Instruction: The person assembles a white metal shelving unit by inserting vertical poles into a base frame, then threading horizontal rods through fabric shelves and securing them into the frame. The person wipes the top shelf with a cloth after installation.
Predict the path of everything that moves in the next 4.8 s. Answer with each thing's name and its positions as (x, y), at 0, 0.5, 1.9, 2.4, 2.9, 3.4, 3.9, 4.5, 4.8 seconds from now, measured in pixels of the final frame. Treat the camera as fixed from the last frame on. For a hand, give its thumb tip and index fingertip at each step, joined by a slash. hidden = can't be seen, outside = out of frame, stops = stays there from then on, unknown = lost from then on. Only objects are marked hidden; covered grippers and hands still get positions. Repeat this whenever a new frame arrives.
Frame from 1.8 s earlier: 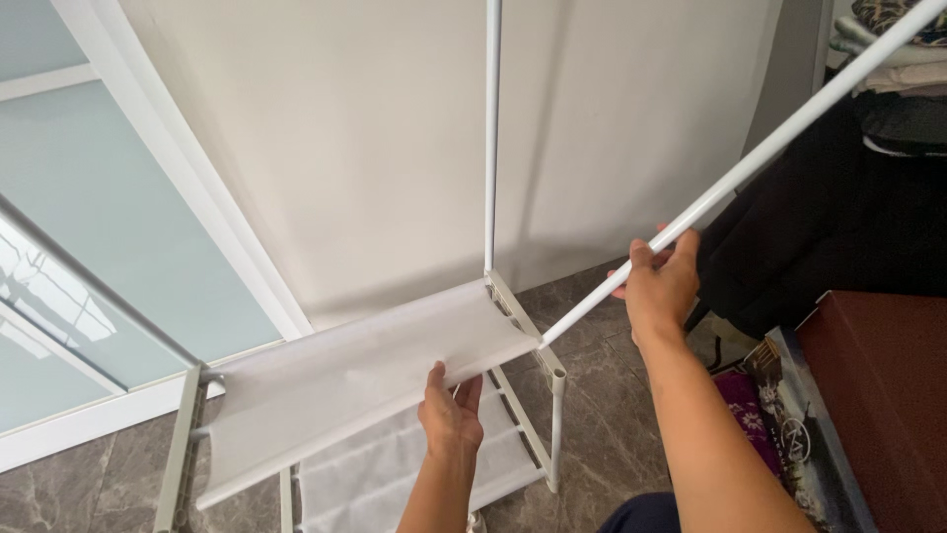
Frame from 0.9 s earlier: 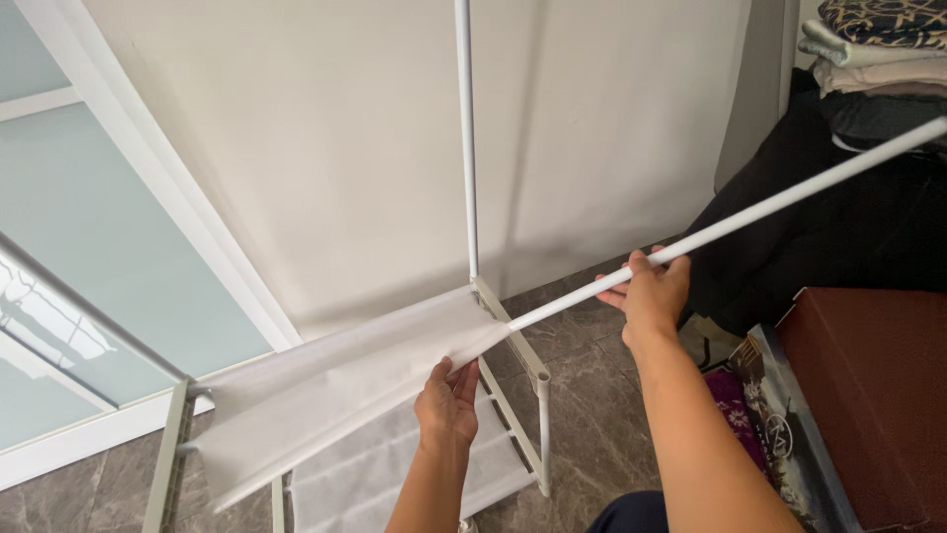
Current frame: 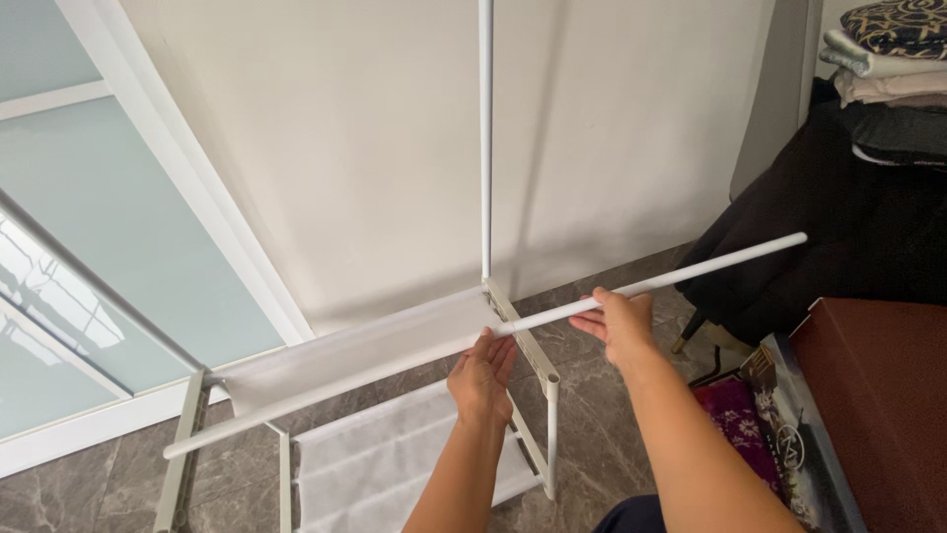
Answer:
long white rod: (577, 308) (506, 334) (372, 400) (350, 410) (386, 403) (387, 407) (389, 411) (393, 413) (391, 419)
white fabric shelf: (363, 358) (349, 378) (340, 378) (340, 374) (361, 370) (366, 371) stops
left hand: (486, 331)/(490, 336) (434, 346)/(445, 351) (428, 360)/(436, 364) (415, 369)/(423, 367) (358, 405)/(366, 412) (371, 407)/(377, 413) (376, 407)/(382, 406) (367, 414)/(383, 416) (366, 418)/(384, 418)
right hand: (597, 291)/(599, 295) (559, 301)/(553, 309) (552, 320)/(543, 328) (532, 336)/(529, 341) (555, 327)/(552, 335) (554, 336)/(551, 340) (556, 331)/(555, 338) (560, 336)/(563, 339) (489, 368)/(479, 362)

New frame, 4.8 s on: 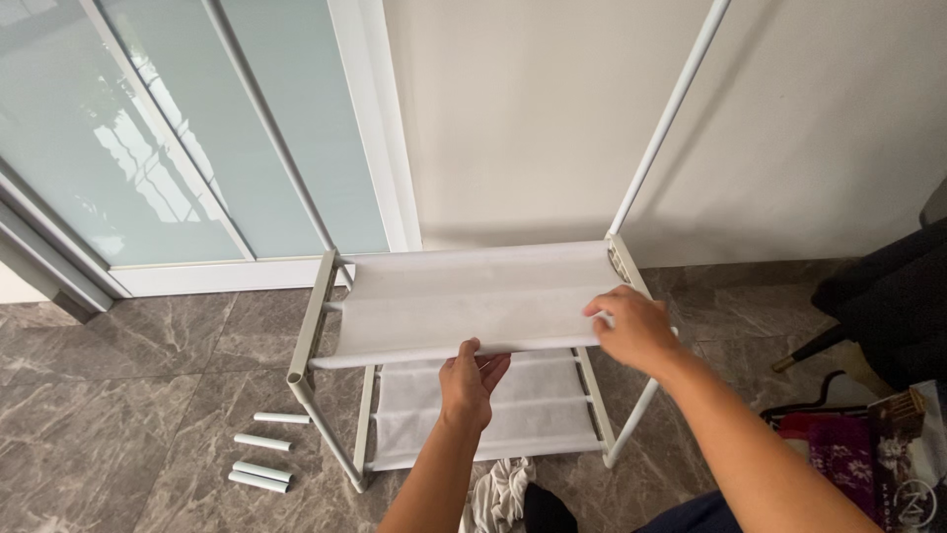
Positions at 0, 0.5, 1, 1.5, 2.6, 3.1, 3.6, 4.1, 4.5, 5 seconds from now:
long white rod: (491, 348) (482, 348) (482, 351) (503, 357) (525, 335) (527, 338) (527, 339) (529, 340) (529, 346) (501, 352)
white fabric shelf: (481, 302) (475, 302) (474, 302) (486, 304) (501, 290) (504, 292) (501, 293) (504, 294) (505, 297) (486, 300)
left hand: (471, 341)/(484, 346) (466, 339)/(481, 346) (467, 342)/(478, 352) (467, 346)/(475, 357) (367, 357)/(361, 356) (323, 378)/(285, 358) (322, 384)/(314, 364) (326, 383)/(316, 363) (326, 383)/(317, 362) (433, 352)/(431, 314)
right hand: (598, 327)/(588, 320) (662, 358)/(656, 325) (660, 354)/(658, 334) (551, 350)/(543, 322) (446, 355)/(444, 344) (449, 356)/(447, 348) (449, 357)/(447, 348) (449, 358)/(447, 349) (444, 363)/(444, 358) (475, 343)/(469, 316)

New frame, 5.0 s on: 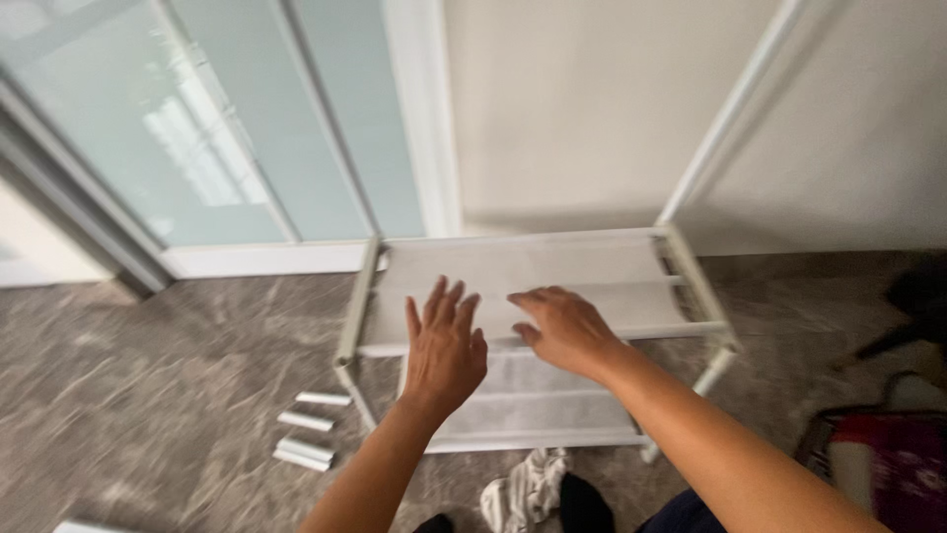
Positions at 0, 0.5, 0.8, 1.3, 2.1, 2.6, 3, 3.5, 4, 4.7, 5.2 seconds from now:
long white rod: (540, 339) (545, 322) (539, 322) (532, 323) (529, 322) (550, 335) stops
white shelving unit frame: (525, 306) (525, 306) (525, 288) (519, 289) (513, 292) (506, 297) stops
left hand: (472, 336)/(471, 299) (670, 328)/(682, 298) (669, 320)/(688, 305) (669, 327)/(686, 314) (678, 329)/(684, 307) (668, 280)/(663, 266) stops
right hand: (516, 329)/(510, 301) (709, 327)/(718, 300) (709, 329)/(709, 309) (713, 326)/(711, 309) (715, 324)/(716, 305) (710, 269)/(697, 272) (697, 269)/(683, 273) stops

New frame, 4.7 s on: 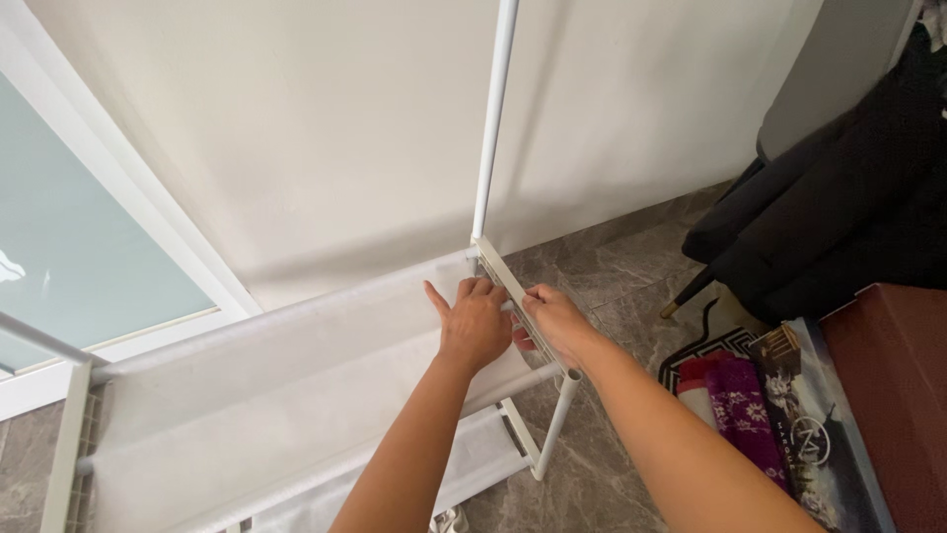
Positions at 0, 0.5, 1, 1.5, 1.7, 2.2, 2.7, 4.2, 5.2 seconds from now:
long white rod: (363, 459) (363, 459) (363, 459) (363, 459) (363, 459) (363, 459) (361, 450) (340, 460) (366, 443)
white fabric shelf: (303, 388) (303, 388) (303, 388) (303, 388) (303, 388) (303, 388) (327, 385) (297, 387) (339, 371)
white shelving unit frame: (311, 398) (312, 399) (309, 400) (308, 401) (309, 400) (330, 391) (358, 383) (305, 399) (349, 392)
left hand: (504, 318)/(507, 295) (502, 319)/(503, 299) (497, 317)/(499, 301) (498, 318)/(502, 300) (500, 317)/(502, 300) (422, 309)/(405, 278) (57, 452)/(111, 443) (493, 320)/(496, 300) (87, 404)/(137, 455)
right hand: (525, 296)/(514, 300) (525, 296)/(513, 301) (522, 297)/(512, 300) (524, 299)/(513, 302) (524, 300)/(513, 304) (529, 299)/(519, 301) (545, 295)/(540, 305) (513, 297)/(500, 299) (536, 304)/(530, 306)

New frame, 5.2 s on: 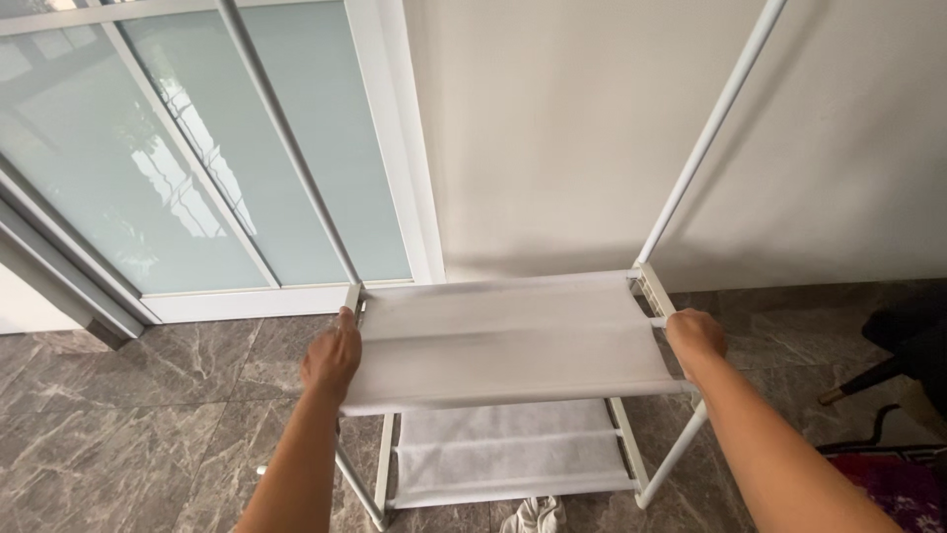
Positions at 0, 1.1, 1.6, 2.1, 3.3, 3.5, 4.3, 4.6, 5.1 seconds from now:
off-white wiping cloth: (534, 517) (534, 517) (534, 517) (534, 517) (534, 517) (534, 517) (534, 517) (534, 517) outside
left hand: (343, 310)/(354, 358) (378, 347)/(361, 324) (357, 291)/(339, 304) (358, 294)/(363, 307) (360, 338)/(348, 344) (418, 350)/(394, 319) (457, 369)/(445, 332) (462, 401)/(467, 357) (507, 466)/(520, 428)
right hand: (680, 323)/(670, 326) (649, 322)/(657, 326) (667, 280)/(662, 286) (654, 257)/(641, 266) (679, 314)/(692, 316) (597, 321)/(611, 288) (530, 361)/(534, 331) (502, 438)/(496, 430) (527, 520)/(534, 520)

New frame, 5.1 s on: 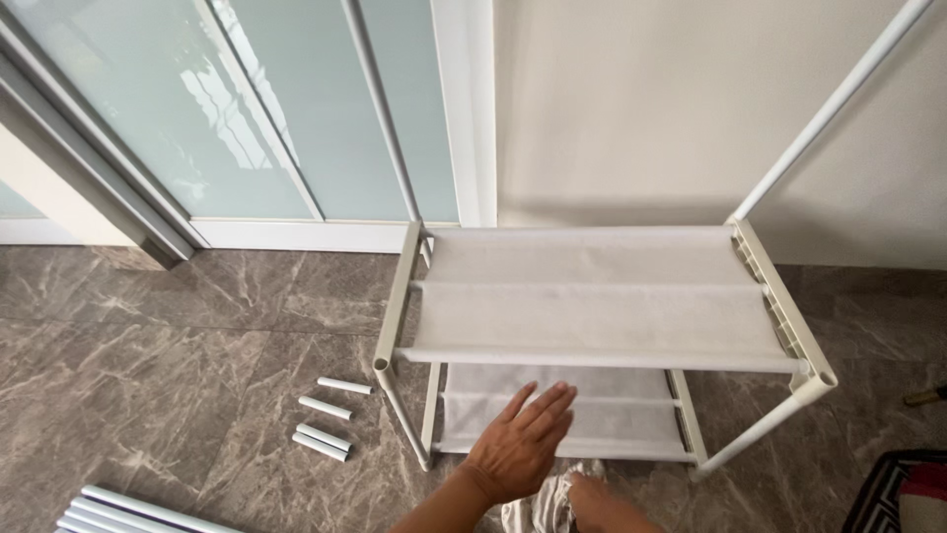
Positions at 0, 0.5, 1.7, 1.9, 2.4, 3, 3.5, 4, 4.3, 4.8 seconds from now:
off-white wiping cloth: (547, 503) (610, 364) (678, 314) (561, 323) (502, 318) (572, 336) (633, 352) (562, 289) (596, 312) (569, 291)
left hand: (554, 446)/(571, 408) (461, 331)/(448, 289) (450, 313)/(431, 280) (436, 306)/(424, 278) (424, 319)/(424, 276) (428, 295)/(428, 285) (458, 316)/(440, 284) (515, 343)/(505, 301) stops
right hand: (561, 495)/(568, 495) (678, 271)/(665, 275) (671, 293)/(682, 285) (529, 301)/(531, 292) (481, 287)/(484, 271) (513, 331)/(527, 298) (641, 359)/(643, 355) (568, 311)/(564, 311) (637, 345)/(617, 345) (556, 286)/(568, 282)

